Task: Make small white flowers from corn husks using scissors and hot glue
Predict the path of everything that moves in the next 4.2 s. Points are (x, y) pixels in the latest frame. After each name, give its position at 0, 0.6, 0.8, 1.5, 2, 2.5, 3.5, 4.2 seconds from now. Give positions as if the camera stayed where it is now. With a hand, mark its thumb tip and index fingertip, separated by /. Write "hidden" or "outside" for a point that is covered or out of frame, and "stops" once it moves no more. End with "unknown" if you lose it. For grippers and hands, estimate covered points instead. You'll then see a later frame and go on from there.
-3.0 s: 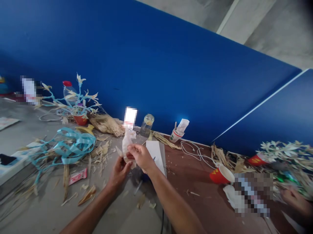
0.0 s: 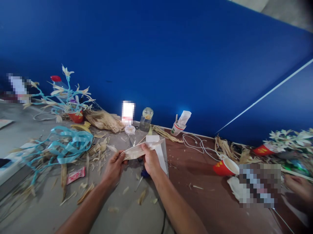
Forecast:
pale corn husk: (138, 151) (138, 152) (138, 152) (137, 150) (139, 153) (135, 147) (136, 151) (131, 146)
left hand: (126, 153)/(127, 154) (124, 152)/(124, 152) (125, 153)/(125, 154) (123, 151)/(123, 151) (126, 153)/(126, 151) (124, 152)/(123, 152) (121, 150)/(122, 155) (116, 149)/(117, 155)
right hand: (142, 144)/(141, 145) (136, 153)/(138, 150) (134, 152)/(136, 150) (137, 149)/(137, 151) (129, 156)/(131, 156) (134, 149)/(134, 151) (148, 140)/(148, 143) (170, 143)/(171, 142)

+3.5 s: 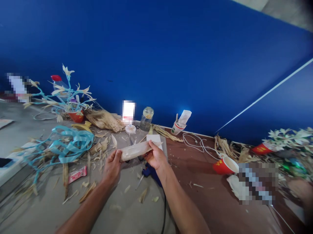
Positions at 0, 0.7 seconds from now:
pale corn husk: (137, 150) (132, 146)
right hand: (149, 140)/(149, 142) (171, 142)/(172, 141)

